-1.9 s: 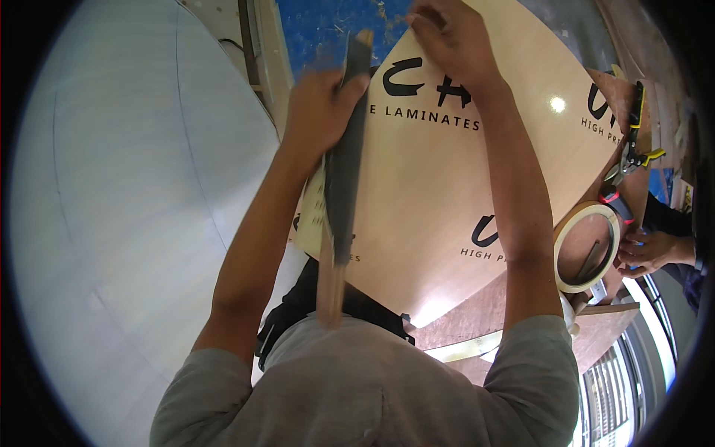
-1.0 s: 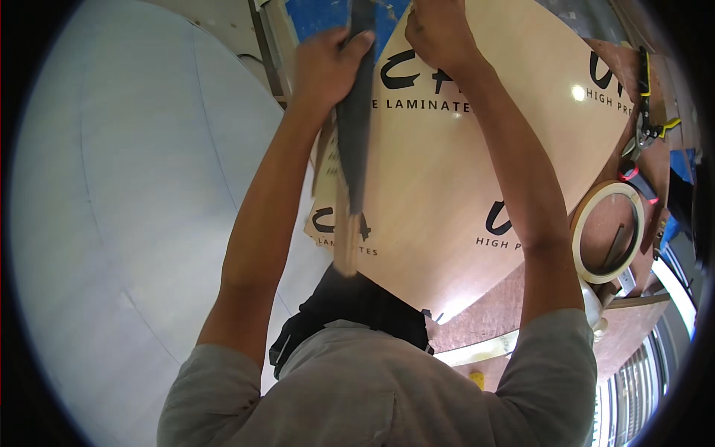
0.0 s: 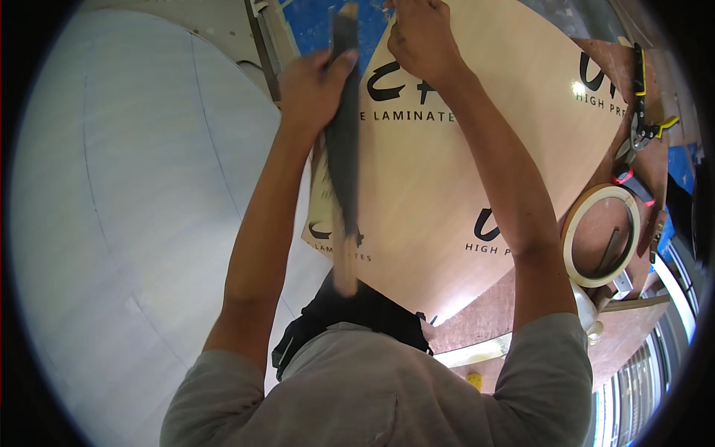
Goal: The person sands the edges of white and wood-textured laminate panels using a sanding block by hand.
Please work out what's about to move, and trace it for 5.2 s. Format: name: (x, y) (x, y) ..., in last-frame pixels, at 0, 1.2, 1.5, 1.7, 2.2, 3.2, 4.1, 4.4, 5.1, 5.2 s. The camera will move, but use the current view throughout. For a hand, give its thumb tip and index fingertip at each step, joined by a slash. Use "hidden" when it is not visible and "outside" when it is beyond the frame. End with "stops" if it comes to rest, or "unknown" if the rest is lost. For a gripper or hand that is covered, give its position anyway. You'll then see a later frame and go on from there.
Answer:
long wooden sanding block with dark sandpaper: (343, 148) (360, 143) (342, 173) (373, 129) (356, 153) (345, 215) (340, 198) (329, 254) (347, 202) (342, 226)
left hand: (355, 54)/(335, 68) (368, 43)/(353, 61) (353, 91)/(336, 107) (378, 33)/(356, 54) (362, 59)/(338, 80) (343, 127)/(334, 137) (334, 119)/(321, 127) (324, 185)/(315, 185) (338, 120)/(325, 132) (337, 149)/(323, 159)
right hand: (398, 29)/outside (398, 31)/outside (408, 30)/outside (401, 30)/outside (403, 27)/outside (363, 111)/(360, 111) (367, 86)/(350, 83) (365, 85)/(351, 83) (360, 99)/(341, 92) (365, 98)/(344, 89)

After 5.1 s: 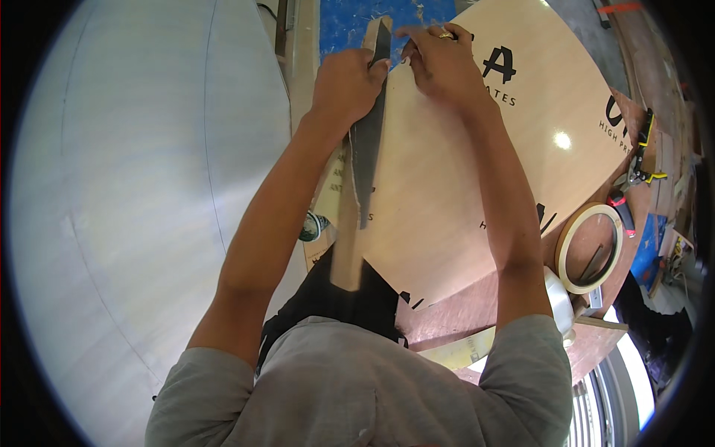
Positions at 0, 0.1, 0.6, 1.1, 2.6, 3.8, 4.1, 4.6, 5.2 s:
long wooden sanding block with dark sandpaper: (362, 151) (346, 176) (345, 153) (345, 168) (349, 167) (345, 186) (272, 198) (288, 202) (389, 131)
left hand: (388, 63)/(364, 72) (374, 92)/(349, 99) (366, 56)/(348, 70) (363, 78)/(345, 92) (364, 76)/(347, 89) (365, 118)/(343, 126) (275, 119)/(267, 131) (293, 130)/(290, 137) (423, 40)/(402, 48)
right hand: (415, 54)/(400, 41) (420, 55)/(404, 39) (386, 102)/(381, 82) (384, 104)/(386, 85) (383, 79)/(387, 78) (430, 47)/(425, 43) (372, 126)/(363, 82) (389, 145)/(376, 90) (450, 23)/(450, 22)

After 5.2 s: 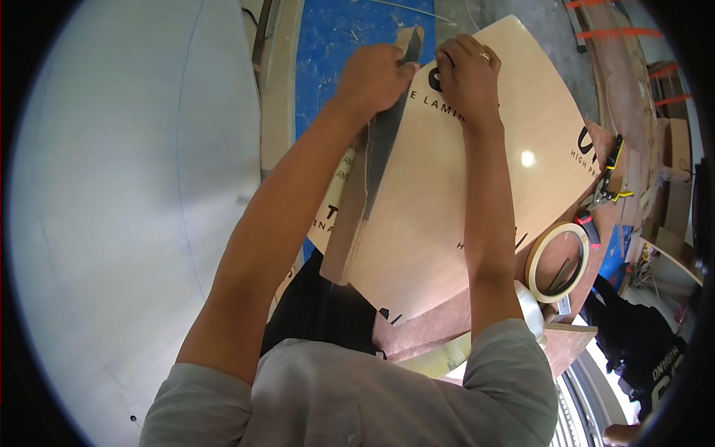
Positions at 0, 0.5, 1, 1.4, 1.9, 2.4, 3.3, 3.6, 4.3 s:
long wooden sanding block with dark sandpaper: (372, 154) (361, 149) (335, 173) (303, 238) (317, 214) (312, 219) (331, 193) (295, 219) (310, 220)
left hand: (414, 68)/(391, 73) (408, 57)/(378, 59) (382, 88)/(349, 95) (320, 168)/(301, 178) (345, 130)/(321, 138) (333, 151)/(313, 156) (355, 107)/(333, 118) (321, 135)/(304, 148) (333, 139)/(312, 145)
right hand: (442, 52)/(440, 51) (440, 54)/(435, 53) (438, 54)/(434, 50) (412, 67)/(410, 59) (387, 111)/(390, 101) (385, 111)/(388, 99) (378, 111)/(379, 95) stops

